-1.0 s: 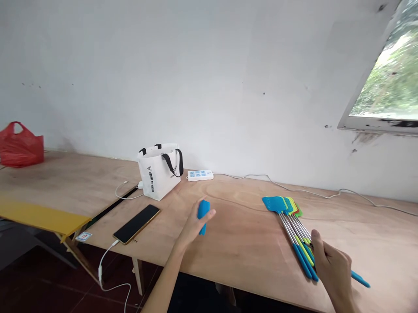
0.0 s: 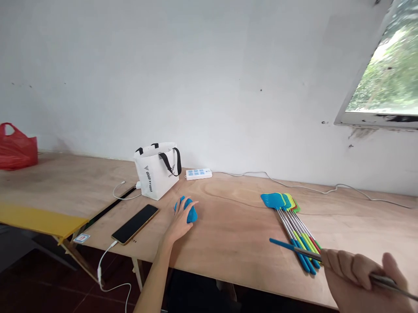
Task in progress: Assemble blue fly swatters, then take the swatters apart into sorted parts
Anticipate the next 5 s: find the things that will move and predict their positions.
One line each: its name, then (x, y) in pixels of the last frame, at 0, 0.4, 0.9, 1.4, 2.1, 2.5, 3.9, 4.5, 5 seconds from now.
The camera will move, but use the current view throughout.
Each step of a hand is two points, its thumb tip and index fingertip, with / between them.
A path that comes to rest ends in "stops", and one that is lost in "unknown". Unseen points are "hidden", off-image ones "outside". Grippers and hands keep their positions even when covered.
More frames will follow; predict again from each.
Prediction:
pair of blue swatter heads: (187, 210) (191, 208) (198, 216) (196, 199) (193, 199) stops
pair of metal rods: (346, 267) (338, 259) (309, 248) (306, 247) (298, 247) (312, 255) hidden (286, 252) (268, 230)
pair of blue handle grips: (282, 243) (298, 259) (292, 257) (291, 258) (289, 258) (267, 265) (242, 209) (232, 209) (235, 211)
left hand: (186, 223)/(198, 203) (189, 221)/(200, 207) (191, 228)/(207, 217) (192, 215)/(208, 205) (183, 215)/(203, 205) (252, 255)/(256, 241) (243, 205)/(237, 200) (233, 204)/(226, 197) (237, 208)/(237, 206)
right hand: (393, 259)/(368, 290) (332, 237)/(338, 266) (296, 233)/(307, 254) (291, 232)/(302, 253) (281, 238)/(297, 255) (313, 234)/(305, 264) unknown

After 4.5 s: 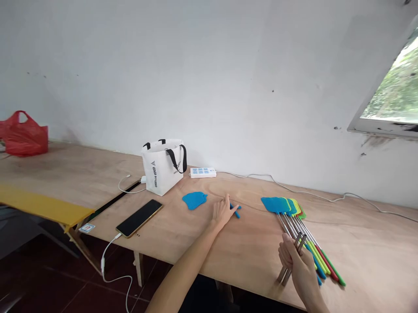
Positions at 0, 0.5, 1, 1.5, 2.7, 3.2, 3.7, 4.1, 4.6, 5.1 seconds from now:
pair of metal rods: (292, 259) (274, 235) (256, 225) (227, 209) (223, 205) (222, 202) (224, 202) stops
pair of blue swatter heads: (274, 204) (274, 204) (274, 204) (274, 204) (274, 204) (271, 204) (269, 203) (267, 206) (268, 210) (263, 207)
pair of metal rods: (285, 227) (285, 227) (285, 227) (285, 227) (284, 228) (287, 228) (290, 234) (292, 238) (295, 244) (292, 242)
pair of blue handle grips: (313, 267) (313, 267) (313, 267) (313, 267) (312, 269) (316, 272) (321, 271) (328, 282) (331, 283) (331, 286)
left hand: (236, 205)/(229, 198) (240, 210)/(240, 208) (234, 198)/(235, 200) (223, 199)/(223, 201) (227, 213)/(228, 212) (229, 212)/(230, 209) (231, 214)/(226, 204) (225, 203)/(223, 198) (223, 201)/(221, 192) (225, 199)/(223, 193)
right hand: (282, 239)/(293, 260) (266, 243)/(270, 257) (244, 221)/(245, 226) (226, 207)/(230, 199) (276, 227)/(277, 226) (283, 224)/(280, 220) (283, 227)/(276, 217) (280, 223)/(279, 223) (282, 229)/(282, 228) (284, 231)/(278, 229)

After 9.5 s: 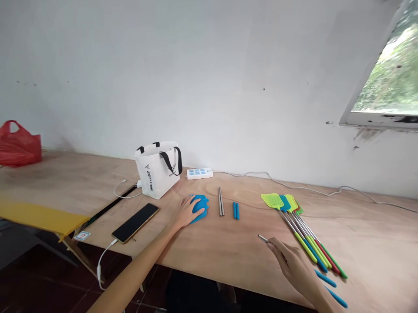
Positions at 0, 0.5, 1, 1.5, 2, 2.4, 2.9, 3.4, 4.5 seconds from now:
pair of blue swatter heads: (198, 209) (201, 206) (195, 198) (192, 198) (195, 200) (196, 201) (193, 197) (190, 202) (190, 202)
pair of metal rods: (287, 255) (271, 215) (265, 208) (271, 208) (257, 214) (252, 211) (250, 213) (239, 210) (227, 201)
pair of blue handle grips: (331, 288) (265, 243) (257, 234) (259, 234) hidden hidden hidden (253, 229) (236, 216)
left hand: (203, 209)/(200, 200) (211, 216)/(209, 201) (201, 201)/(199, 194) (199, 202)/(199, 196) (202, 205)/(199, 192) (202, 207)/(202, 197) (201, 201)/(200, 194) (211, 203)/(215, 200) (227, 185)/(230, 198)
right hand: (270, 246)/(270, 253) (272, 206)/(269, 215) (259, 212)/(255, 211) (262, 217)/(259, 214) (252, 223)/(248, 217) (250, 223)/(245, 217) (249, 224)/(243, 218) (243, 222)/(245, 230) (233, 215)/(234, 223)

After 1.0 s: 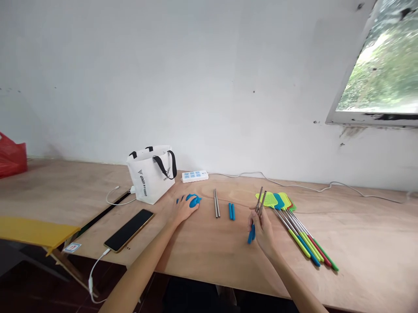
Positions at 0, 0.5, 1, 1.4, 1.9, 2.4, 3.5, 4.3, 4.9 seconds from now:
pair of metal rods: (259, 207) (265, 207) (252, 214) (247, 211) (244, 213) (234, 211) (222, 202) (224, 205) (211, 205)
pair of blue handle grips: (251, 234) (253, 233) hidden hidden hidden (247, 228) (231, 217) (237, 231) (247, 213)
left hand: (197, 204)/(195, 197) (196, 205)/(195, 199) (198, 208)/(195, 195) (198, 210)/(198, 200) (197, 205)/(196, 197) (206, 205)/(210, 202) (222, 187)/(225, 199) (213, 177)/(217, 189) (214, 191)/(212, 188)
right hand: (254, 212)/(250, 211) (256, 216)/(254, 214) (247, 223)/(243, 217) (245, 223)/(240, 217) (244, 224)/(239, 218) (239, 223)/(241, 231) (229, 216)/(230, 224) (236, 227)/(237, 236) (250, 207)/(249, 205)

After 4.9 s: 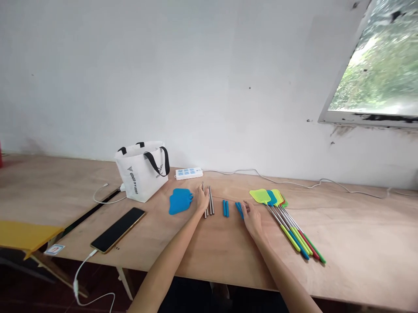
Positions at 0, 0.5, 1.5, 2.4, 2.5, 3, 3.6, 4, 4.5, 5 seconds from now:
pair of blue handle grips: (241, 210) (233, 214) stops
blue and yellow swatter heads: (263, 197) (263, 197) (236, 179) (184, 166) (172, 160) (190, 171) (213, 174) (230, 176) (214, 193) (196, 191)
pair of metal rods: (277, 219) (276, 217) (253, 210) (207, 192) (194, 190) (196, 200) (210, 208) (223, 214) (240, 240) (235, 256)
blue and yellow handle grips: (295, 241) (300, 248) (278, 231) (242, 249) (246, 239) (255, 214) (247, 222) stops
left hand: (208, 189)/(206, 186) (215, 200)/(213, 195) (242, 193)/(245, 198) (196, 164)/(198, 176) (186, 162)/(187, 172) (202, 191)/(202, 201) unknown
right hand: (244, 204)/(243, 202) (273, 212)/(273, 210) (252, 198)/(250, 197) (232, 227)/(229, 230) unknown

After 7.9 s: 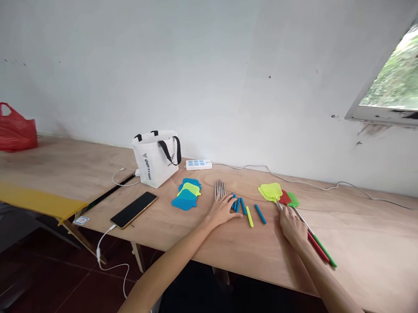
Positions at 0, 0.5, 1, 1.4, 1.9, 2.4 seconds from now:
blue and yellow handle grips: (255, 215) (257, 215) (253, 209) (248, 201) (246, 200) (249, 202)
pair of yellow fly swatters: (287, 216) (286, 217) (286, 217) (285, 216) (272, 215) (258, 203)
left hand: (244, 216)/(238, 200) (265, 227)/(257, 203) (261, 215)/(258, 208) (253, 209)/(253, 206) (253, 208)/(250, 200) (251, 196)/(248, 189)
right hand: (286, 215)/(284, 215) (284, 214)/(282, 213) (284, 214)/(284, 216) (283, 214)/(283, 216) (270, 210)/(271, 215) (256, 199)/(255, 207)

